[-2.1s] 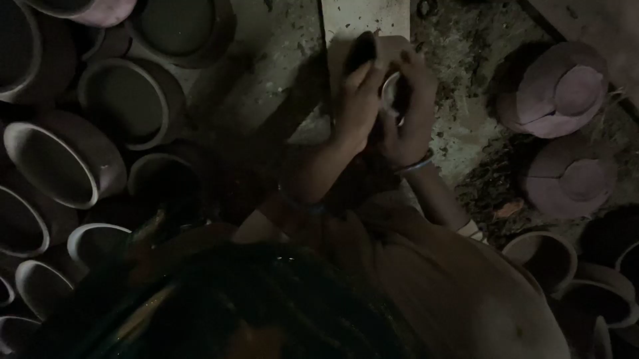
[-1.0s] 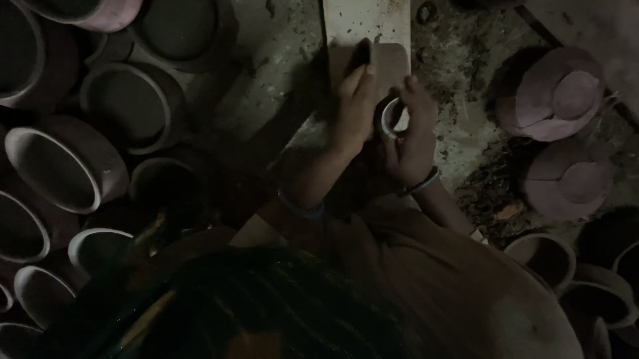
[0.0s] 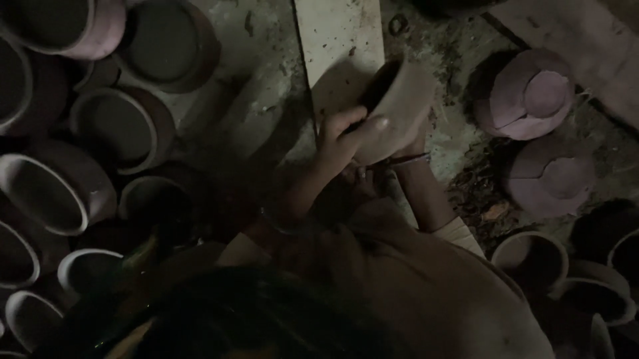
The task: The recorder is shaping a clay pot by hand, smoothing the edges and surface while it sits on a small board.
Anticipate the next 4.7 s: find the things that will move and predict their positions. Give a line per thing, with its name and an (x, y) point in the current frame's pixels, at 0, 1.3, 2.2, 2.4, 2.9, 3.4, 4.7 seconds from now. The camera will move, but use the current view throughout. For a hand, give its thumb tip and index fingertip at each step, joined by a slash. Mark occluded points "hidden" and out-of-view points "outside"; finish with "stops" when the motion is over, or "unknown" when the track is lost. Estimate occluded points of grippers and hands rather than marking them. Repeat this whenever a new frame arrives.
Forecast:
shallow clay pot: (393, 110) (365, 99) (362, 104) (359, 104) (356, 104) (358, 92) (330, 86)
metal ring scraper: hidden (382, 107) (388, 112) (388, 110) (392, 139) (369, 93) hidden
left hand: (380, 118)/(359, 129) (378, 138)/(368, 86) (365, 109)/(364, 87) (360, 108)/(361, 87) (341, 88)/(352, 74) (345, 81)/(358, 85) (290, 67)/(307, 62)
right hand: (423, 92)/(410, 79) (376, 123)/(384, 86) (377, 113)/(388, 87) (375, 120)/(385, 88) (384, 136)/(392, 119) (364, 100)/(378, 65) (332, 134)/(332, 108)

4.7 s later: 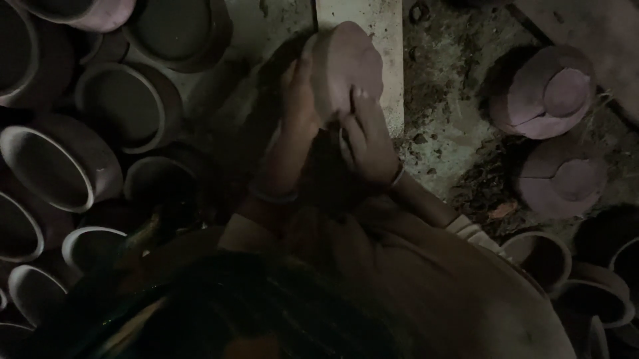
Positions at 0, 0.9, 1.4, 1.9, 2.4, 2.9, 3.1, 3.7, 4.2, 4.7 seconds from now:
shallow clay pot: (344, 75) (349, 82) (371, 100) (361, 86) (367, 96) (375, 101) (371, 99) (380, 103) (377, 107) (374, 107)
metal ring scraper: hidden hidden hidden hidden (421, 111) (418, 104) (416, 94) (432, 109) (420, 96) (416, 73)
left hand: (304, 52)/(322, 47) (314, 57)/(326, 59) (330, 67)/(356, 61) (310, 65)/(330, 67) (330, 68)/(332, 58) (378, 137)/(347, 59) (376, 137)/(346, 58) (367, 129)/(336, 67) (381, 146)/(356, 67) (376, 144)/(362, 68)
right hand: (343, 125)/(347, 98) (367, 97)/(380, 57) (459, 92)/(440, 97) (430, 119)/(432, 107) (409, 112)/(418, 94) (406, 104)/(415, 90) (401, 96)/(409, 78) (419, 108)/(423, 98) (404, 104)/(411, 83) (399, 78)/(399, 65)

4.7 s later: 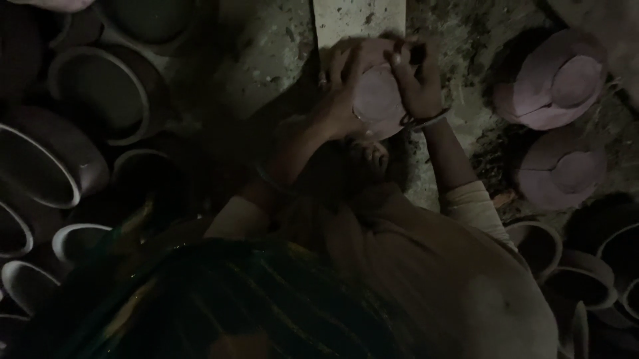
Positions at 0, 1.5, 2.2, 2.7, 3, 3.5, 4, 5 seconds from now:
shallow clay pot: (371, 90) (378, 91) (392, 99) (392, 102) (388, 100) (391, 100) (365, 124) (391, 118)
metal ring scraper: (415, 54) (434, 73) (452, 95) (421, 77) (424, 68) (420, 102) (414, 144) (464, 146)
left hand: (373, 129)/(360, 49) (376, 131)/(352, 50) (384, 128)/(375, 60) (386, 139)/(363, 61) (383, 135)/(362, 64) (348, 71)/(348, 71) (356, 69)/(371, 78) (357, 56)/(380, 71)
right hand: (398, 59)/(398, 45) (412, 72)/(422, 62) (438, 96)/(448, 84) (403, 92)/(412, 66) (409, 75)/(422, 56) (449, 87)/(447, 86) (391, 145)/(414, 125) (427, 145)/(455, 116)

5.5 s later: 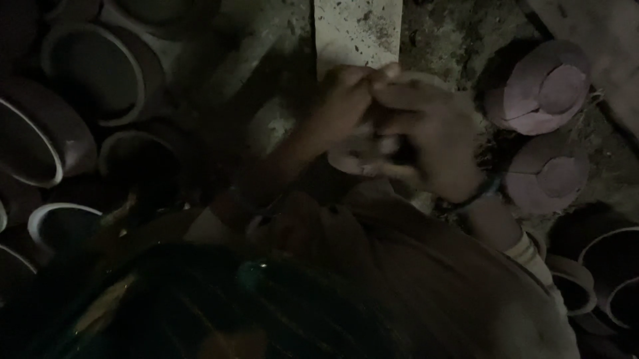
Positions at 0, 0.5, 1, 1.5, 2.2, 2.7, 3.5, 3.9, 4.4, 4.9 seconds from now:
shallow clay pot: (384, 130) (396, 121) (385, 117) (382, 123) (402, 105) (381, 129) (390, 128) (378, 130) (380, 131) (424, 115)
metal ring scraper: (401, 150) (465, 146) (455, 140) (476, 101) (455, 127) (439, 147) (458, 152) (443, 154) (396, 150) hidden
left hand: (377, 70)/(391, 88) (371, 60)/(386, 85) (370, 55)/(376, 88) (376, 68)/(375, 97) (338, 66)/(363, 68) (365, 68)/(382, 79) (370, 66)/(384, 85) (372, 70)/(383, 94) (382, 83)/(391, 87) (381, 84)/(391, 93)
right hand: (366, 160)/(391, 124) (430, 147)/(462, 120) (411, 150)/(447, 113) (434, 115)/(456, 84) (485, 118)/(473, 105) (400, 158)/(428, 121) (430, 149)/(460, 125) (407, 153)/(434, 126) (394, 136)/(408, 110) (486, 84)/(467, 78)

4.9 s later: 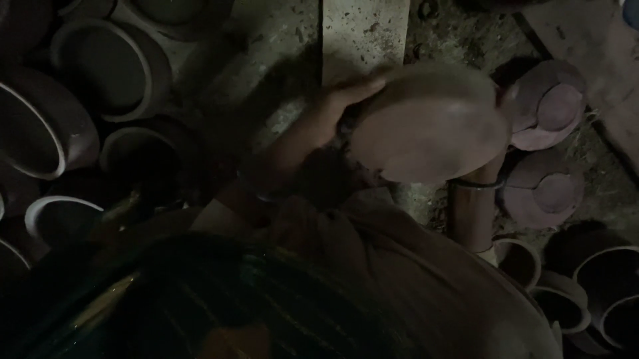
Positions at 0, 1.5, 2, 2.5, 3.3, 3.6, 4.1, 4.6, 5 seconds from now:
shallow clay pot: (427, 122) (400, 115) (396, 132) (406, 111) (379, 132) (377, 152) (383, 132) stops
metal ring scraper: hidden (443, 141) (397, 152) (411, 157) (435, 164) (382, 158) (437, 159) (429, 149) (445, 155)
left hand: (386, 89)/(394, 99) (361, 64)/(383, 71) (378, 90)/(392, 89) (371, 90)/(381, 85) (370, 71)/(382, 87) (385, 86)/(386, 105) (374, 71)/(386, 89) (380, 78)/(387, 95) (371, 70)/(385, 86)
right hand: (490, 93)/(471, 86) (408, 144)/(436, 120) (380, 143)/(387, 108) (481, 78)/(465, 81) (399, 166)/(418, 159) (363, 161)/(381, 135) (401, 155)/(421, 144) (383, 149)/(423, 121) (402, 154)/(427, 133)

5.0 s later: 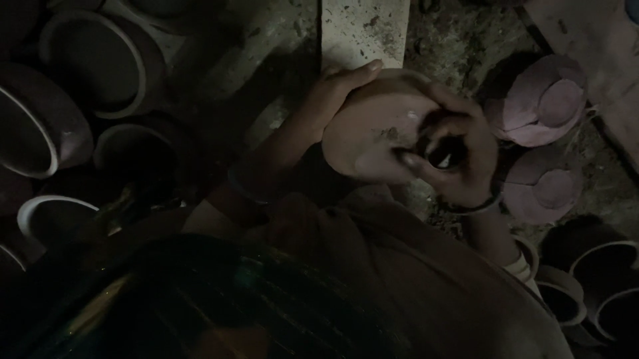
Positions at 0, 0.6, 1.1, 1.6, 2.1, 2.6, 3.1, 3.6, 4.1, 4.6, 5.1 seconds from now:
shallow clay pot: (383, 127) (381, 141) (383, 135) (380, 141) (382, 133) (380, 136) (381, 132) (377, 131) (379, 137) (381, 124) (375, 134)
metal ring scraper: (446, 153) (421, 147) (444, 163) (419, 141) (435, 163) (420, 136) (441, 167) (428, 155) (422, 163) (420, 149) (410, 158)
left hand: (371, 64)/(385, 81) (380, 91)/(379, 100) (378, 71)/(383, 95) (388, 94)/(395, 99) (382, 75)/(390, 96) (386, 75)/(375, 109) (384, 73)/(387, 98) (379, 75)/(367, 107) (383, 77)/(380, 99) (375, 68)/(388, 78) (383, 76)/(386, 92)
right hand: (403, 152)/(428, 130) (378, 152)/(410, 129) (403, 167)/(425, 151) (370, 157)/(402, 132) (392, 156)/(421, 140) (376, 144)/(413, 124) (398, 161)/(412, 122) (386, 162)/(420, 133) (380, 163)/(408, 140) (367, 161)/(411, 120) (361, 181)/(386, 118)

